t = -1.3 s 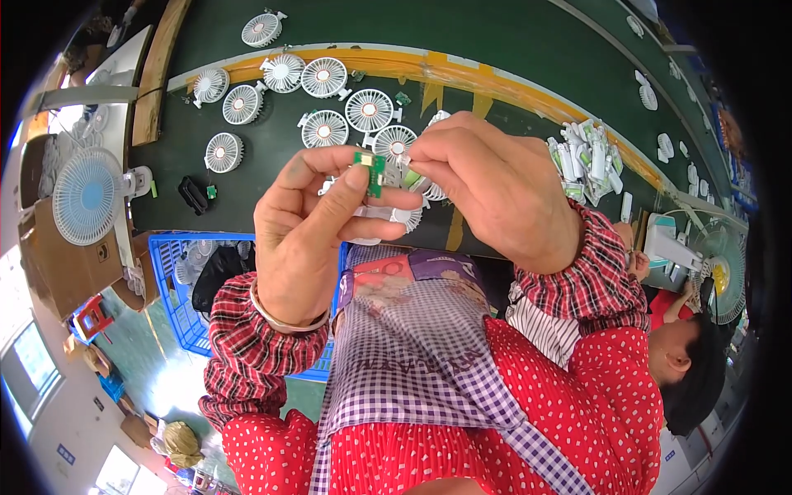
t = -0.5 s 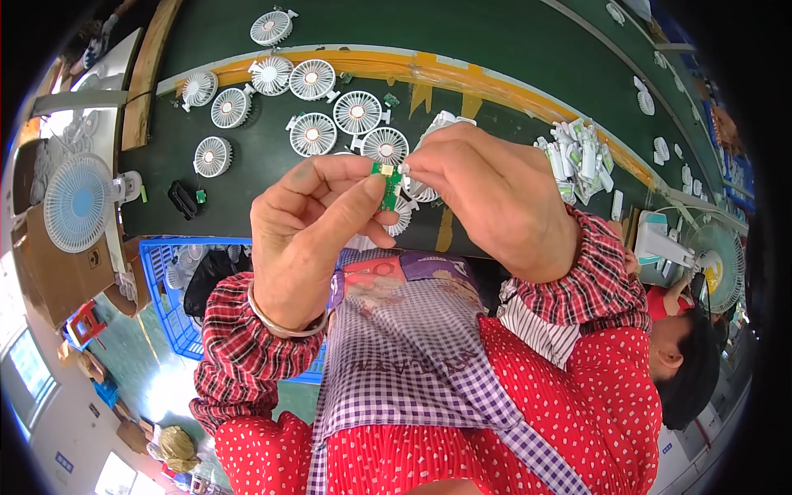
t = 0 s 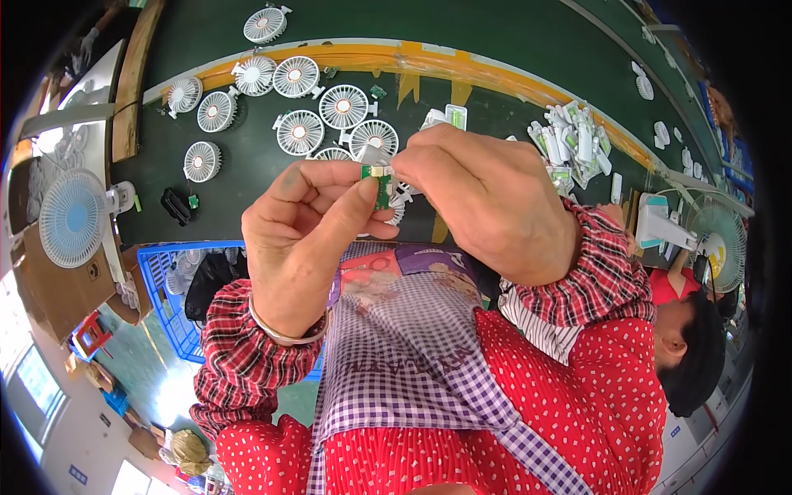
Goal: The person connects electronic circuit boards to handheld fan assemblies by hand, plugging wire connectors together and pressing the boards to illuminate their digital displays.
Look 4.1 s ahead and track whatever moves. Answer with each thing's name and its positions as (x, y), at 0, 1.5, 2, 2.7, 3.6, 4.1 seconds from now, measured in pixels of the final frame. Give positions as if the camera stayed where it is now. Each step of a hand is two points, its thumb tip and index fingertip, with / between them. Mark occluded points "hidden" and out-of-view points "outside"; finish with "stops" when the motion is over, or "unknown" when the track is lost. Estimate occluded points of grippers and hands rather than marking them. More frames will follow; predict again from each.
white fan head with wired green circuit board: (386, 200) (393, 218) (403, 204) (398, 175) (382, 168) (390, 181)
white handle casing with green battery: hidden (425, 211) (433, 226) (431, 221) (409, 205) (417, 218)
left hand: (367, 189)/(367, 172) (368, 182)/(383, 177) (380, 186)/(390, 180) (390, 210)/(393, 196) (387, 207)/(384, 188) (399, 215)/(396, 205)
right hand: (426, 186)/(413, 164) (436, 192)/(432, 167) (433, 202)/(439, 175) (428, 214)/(435, 188) (420, 193)/(426, 175) (421, 213)/(424, 189)

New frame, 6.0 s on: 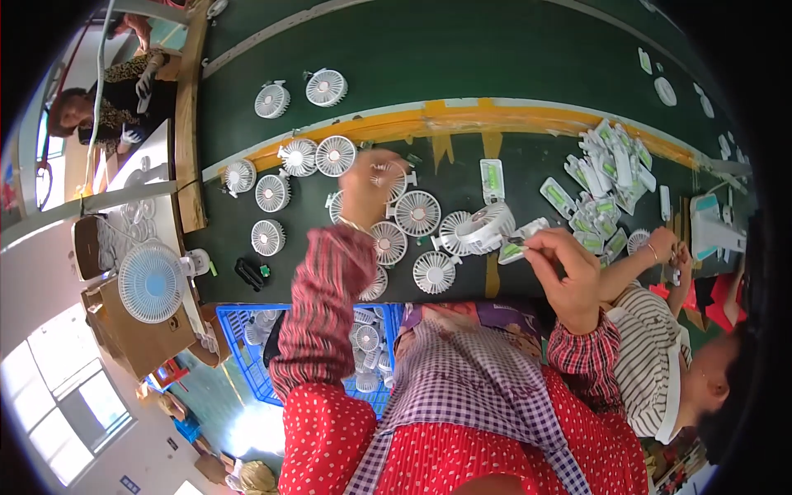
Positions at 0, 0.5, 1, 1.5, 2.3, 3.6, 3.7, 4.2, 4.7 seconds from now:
white fan head with wired green circuit board: (486, 228) (476, 197) (441, 193) (405, 231) (433, 223) (504, 196) (513, 200) (496, 233) (507, 255)
white handle casing with green battery: (522, 241) (508, 219) (472, 214) (441, 246) (465, 237) (490, 244) (491, 243) (499, 287) (507, 306)
white fan head with wired green circuit board: (299, 157) (294, 164) (308, 179) (320, 240) (392, 263) (463, 238) (463, 235) (476, 273) (474, 299)
left hand: (397, 171)/(387, 162) (283, 151)/(271, 145) (295, 175)/(298, 170) (308, 223)/(321, 227) (380, 242)/(389, 245) (448, 203)/(455, 209) (457, 205)/(463, 210) (467, 241)/(475, 247) (450, 262)/(464, 264)
right hand: (532, 254)/(536, 244) (519, 232)/(523, 221) (490, 224)/(491, 213) (461, 254)/(459, 244) (480, 257)/(478, 247) (525, 238)/(525, 222) (525, 239)/(525, 224) (547, 263)/(547, 245) (554, 277)/(556, 258)

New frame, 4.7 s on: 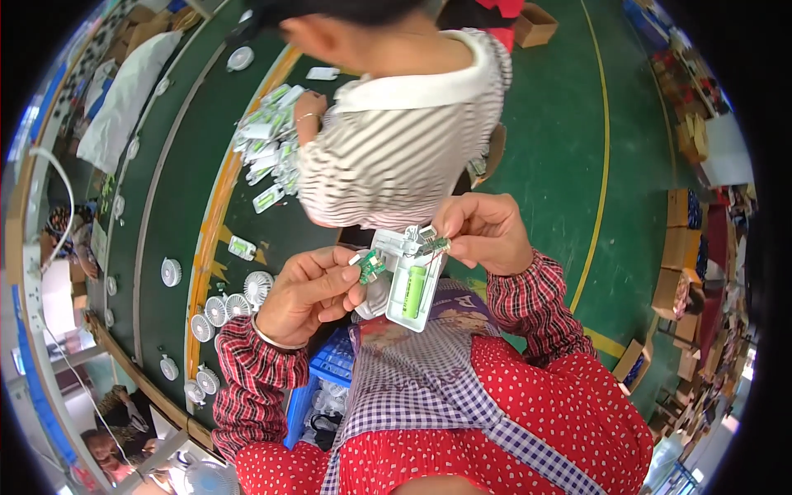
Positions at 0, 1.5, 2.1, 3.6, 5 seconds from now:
white fan head with wired green circuit board: (398, 245) (535, 109) (510, 157) (370, 432) (367, 455)
white handle casing with green battery: (415, 291) (533, 121) (553, 201) (406, 491) (363, 485)
white fan head with wired green circuit board: (372, 292) (517, 111) hidden (381, 458) (349, 471)
black pouch with cable: (325, 429) hidden hidden (261, 455) hidden
left hand: (350, 268)/(364, 266) (517, 89)/(519, 94) (557, 162)/(557, 157) (274, 469)/(275, 468) outside
right hand: (452, 249)/(447, 231) (550, 110)/(547, 105) (570, 175)/(555, 151) (407, 479)/(407, 468) (391, 480)/(380, 471)

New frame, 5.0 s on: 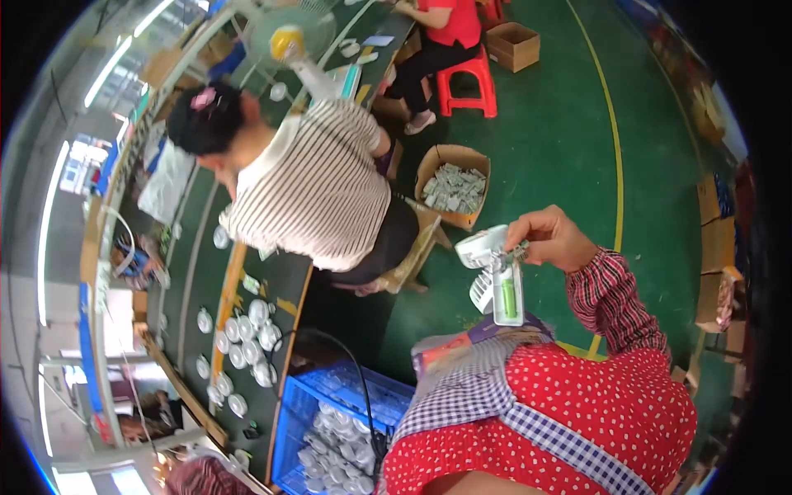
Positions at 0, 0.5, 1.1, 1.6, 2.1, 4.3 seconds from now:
white fan head with wired green circuit board: (484, 245) (512, 184) (462, 111) (374, 107) (384, 95) (379, 75)
white handle casing with green battery: (507, 295) (529, 233) (488, 138) (389, 113) (394, 108) (414, 121)
white fan head with wired green circuit board: (483, 290) (507, 214) (477, 134) (356, 102) (360, 97) (398, 122)
left hand: (260, 475)/(278, 480) (503, 214)/(485, 179) (467, 122)/(460, 111) (337, 99)/(343, 103) (350, 97)/(363, 104) (388, 111)/(392, 115)
right hand: (526, 257)/(508, 248) (525, 207)/(511, 204) (473, 119)/(467, 119) (375, 95)/(365, 99) (395, 88)/(389, 88) (409, 98)/(403, 99)

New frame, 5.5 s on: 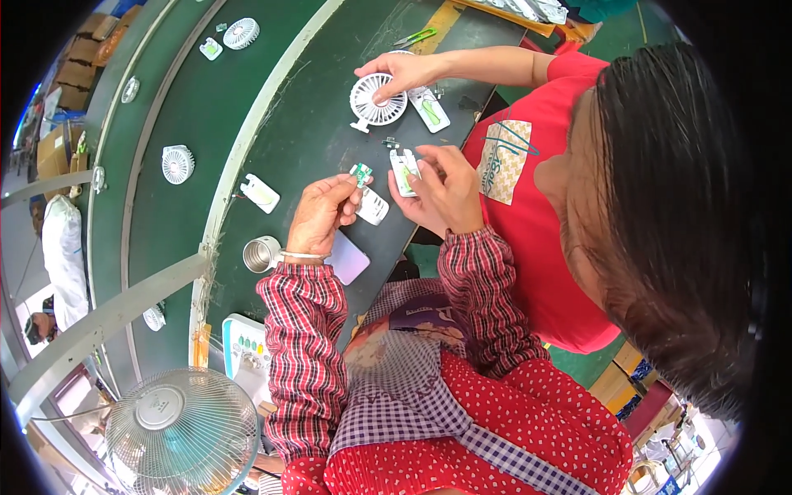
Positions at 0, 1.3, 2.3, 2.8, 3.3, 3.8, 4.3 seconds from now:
white fan head with wired green circuit board: (377, 99) (366, 107) (406, 116) stops
white handle casing with green battery: (405, 173) (395, 176) hidden hidden (453, 137) stops
right hand: (419, 171)/(421, 154) (396, 153)/(390, 148) (416, 161)/(416, 142) (415, 174)/(414, 159) (405, 186)/(404, 173) (401, 198)/(397, 186) (402, 200)/(398, 189)

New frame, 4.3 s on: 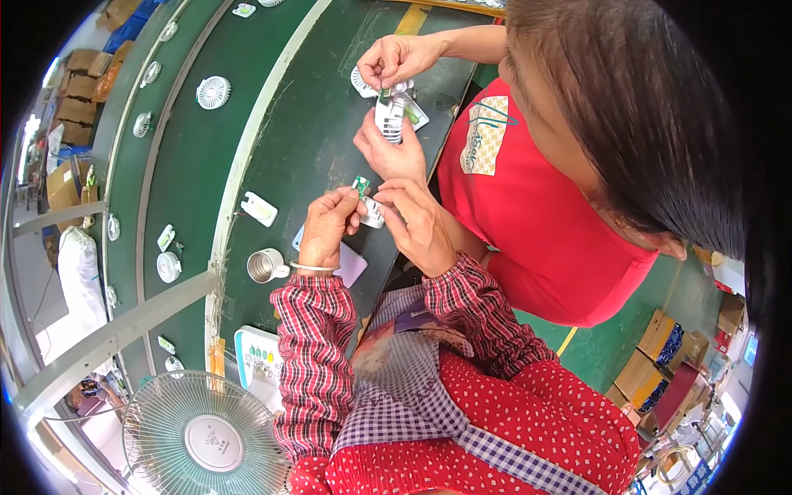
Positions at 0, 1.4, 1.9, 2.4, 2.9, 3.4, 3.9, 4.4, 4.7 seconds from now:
white fan head with wired green circuit board: (370, 210) (372, 208) (394, 262) (444, 335) (438, 368) (454, 391) (457, 370) stops
left hand: (356, 193)/(362, 199) (355, 192)/(365, 197) (373, 244)/(385, 245) (423, 328)/(431, 326) (435, 382)/(441, 377) (446, 399)/(451, 394) (449, 379)/(452, 374) stops
right hand: (389, 210)/(385, 200) (394, 193)/(390, 182) (397, 245)/(393, 232) (442, 322)/(435, 313) (446, 363)/(437, 361) (453, 384)/(444, 382) (454, 358)/(442, 358) (449, 343)/(440, 340) (448, 341)/(440, 338)

